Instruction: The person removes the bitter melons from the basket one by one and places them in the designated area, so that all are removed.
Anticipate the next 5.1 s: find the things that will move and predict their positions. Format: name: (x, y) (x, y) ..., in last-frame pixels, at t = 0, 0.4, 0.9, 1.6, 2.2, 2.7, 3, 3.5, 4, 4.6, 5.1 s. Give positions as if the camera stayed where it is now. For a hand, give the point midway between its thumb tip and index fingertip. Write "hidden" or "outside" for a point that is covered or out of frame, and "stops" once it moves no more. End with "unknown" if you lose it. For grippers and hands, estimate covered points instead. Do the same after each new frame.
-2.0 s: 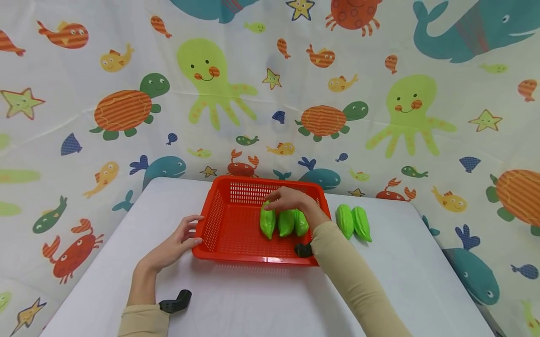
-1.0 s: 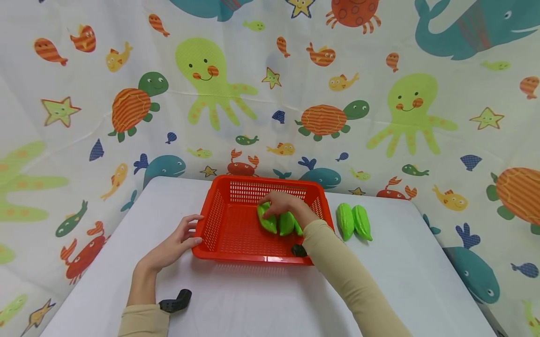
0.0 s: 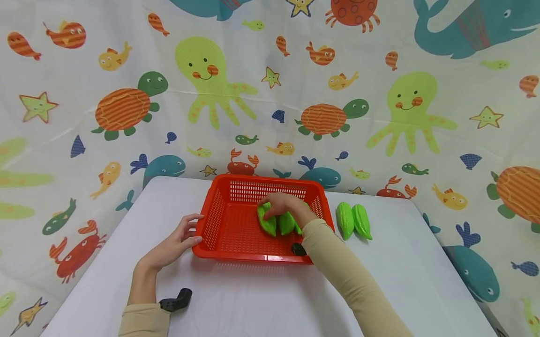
green toy bitter melon: (267, 219) (267, 217) (274, 209) (326, 199) (370, 210) (389, 221) (390, 224) (384, 226) stops
right hand: (256, 213) (254, 210) (264, 198) (312, 186) (358, 201) (383, 212) (384, 217) (378, 219) (379, 218) (383, 215) (391, 199)

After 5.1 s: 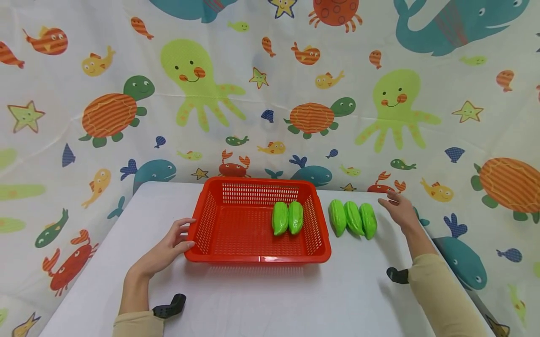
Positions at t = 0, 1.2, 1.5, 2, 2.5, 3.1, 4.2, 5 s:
right hand: (380, 195) (337, 178) (327, 166) (305, 161) (289, 165) (279, 176) (274, 201) (269, 210)

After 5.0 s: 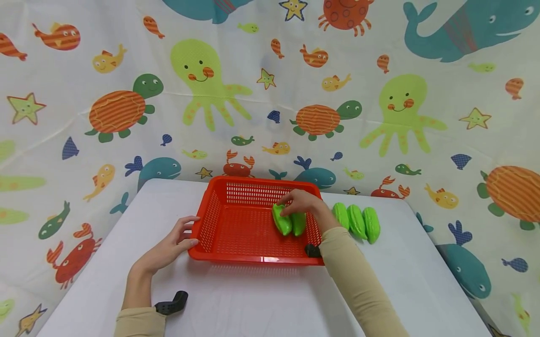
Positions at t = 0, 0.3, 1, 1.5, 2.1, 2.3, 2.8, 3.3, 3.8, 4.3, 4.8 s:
green toy bitter melon: (282, 219) (280, 217) (278, 218) (276, 217) (275, 218) (275, 218) (276, 219) (273, 215) (272, 200) (291, 186) (321, 192)
right hand: (273, 211) (271, 213) (265, 215) (264, 215) (264, 216) (263, 216) (263, 216) (261, 211) (264, 195) (285, 179) (318, 185)

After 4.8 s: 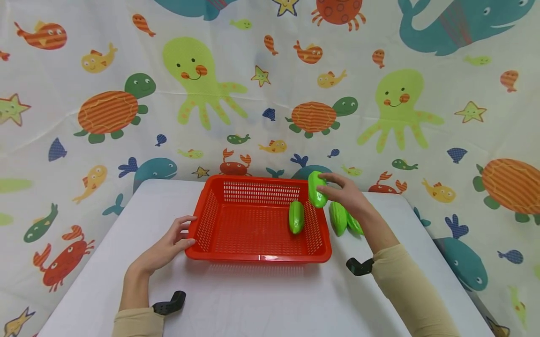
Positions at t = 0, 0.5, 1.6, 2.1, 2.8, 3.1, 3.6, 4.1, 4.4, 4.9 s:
green toy bitter melon: (317, 189) (336, 210) (348, 258) (349, 262) (347, 258) stops
right hand: (314, 183) (334, 202) (343, 252) (342, 255) unknown

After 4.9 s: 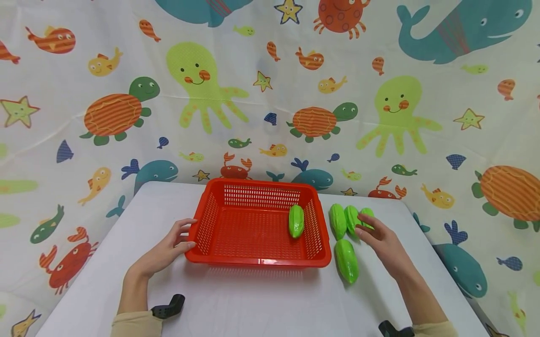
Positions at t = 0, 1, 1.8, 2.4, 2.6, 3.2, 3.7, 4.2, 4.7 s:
right hand: (353, 222) (333, 189) (292, 180) (278, 189) (279, 194) (282, 207) (284, 212) (282, 215) (277, 213)

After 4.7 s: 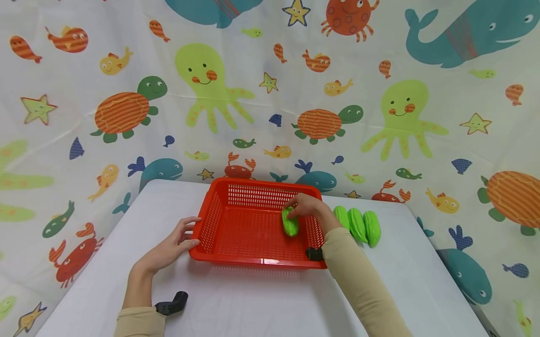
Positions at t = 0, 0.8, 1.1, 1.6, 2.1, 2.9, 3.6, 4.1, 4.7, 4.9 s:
green toy bitter melon: (290, 221) (289, 222) (289, 223) (288, 222) (292, 212) (316, 205) (362, 244) (371, 263) (370, 269) (370, 268)
right hand: (280, 214) (277, 218) (277, 219) (277, 219) (281, 208) (306, 197) (352, 233) (362, 256) (360, 262) (359, 261)

